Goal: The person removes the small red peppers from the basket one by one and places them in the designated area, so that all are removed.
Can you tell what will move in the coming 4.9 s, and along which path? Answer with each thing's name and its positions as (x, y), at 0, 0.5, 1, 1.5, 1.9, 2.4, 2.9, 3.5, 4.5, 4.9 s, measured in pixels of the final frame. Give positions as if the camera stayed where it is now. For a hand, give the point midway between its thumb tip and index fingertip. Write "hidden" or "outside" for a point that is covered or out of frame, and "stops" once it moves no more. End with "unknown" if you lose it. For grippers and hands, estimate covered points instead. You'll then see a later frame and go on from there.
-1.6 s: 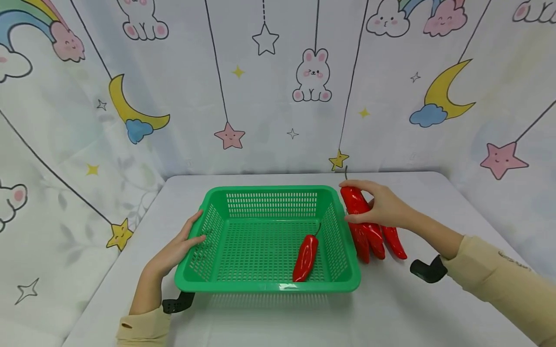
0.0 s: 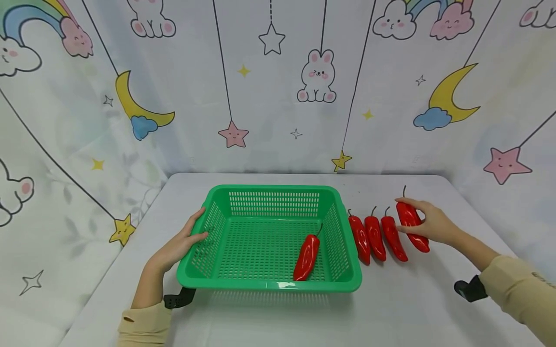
red pepper: (412, 226) (410, 231) (406, 235) (404, 237) (404, 239) (404, 240) (409, 238) stops
right hand: (402, 217) (400, 223) (396, 225) (395, 224) (398, 222) (399, 222) (404, 220) (386, 205) (355, 198) (337, 205)

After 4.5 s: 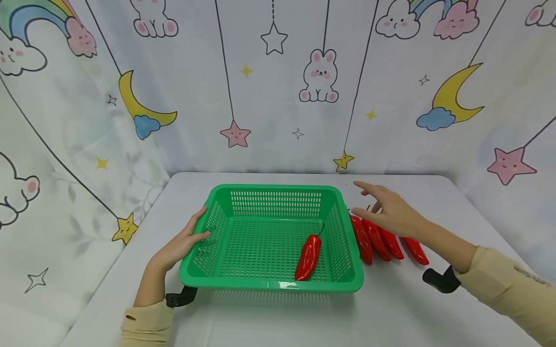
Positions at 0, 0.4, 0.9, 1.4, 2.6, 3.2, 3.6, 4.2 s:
right hand: (357, 198) (339, 205) (318, 212) (302, 229) (297, 258) (302, 258) (303, 257) (296, 246)

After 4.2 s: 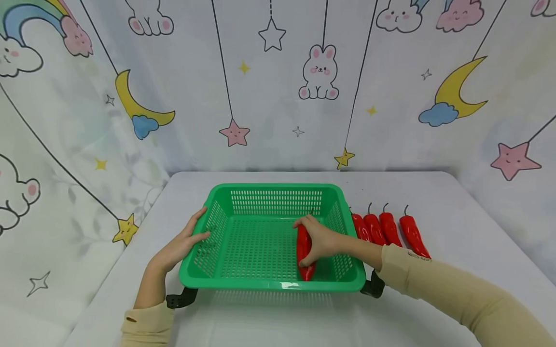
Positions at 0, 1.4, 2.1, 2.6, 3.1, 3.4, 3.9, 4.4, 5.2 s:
red pepper: (306, 252) (340, 228) (387, 224) (420, 222) (434, 224) (437, 225) (435, 235) (428, 238) hidden
right hand: (297, 246) (333, 219) (380, 215) (415, 214) (428, 216) (430, 219) (426, 231) (418, 231) unknown

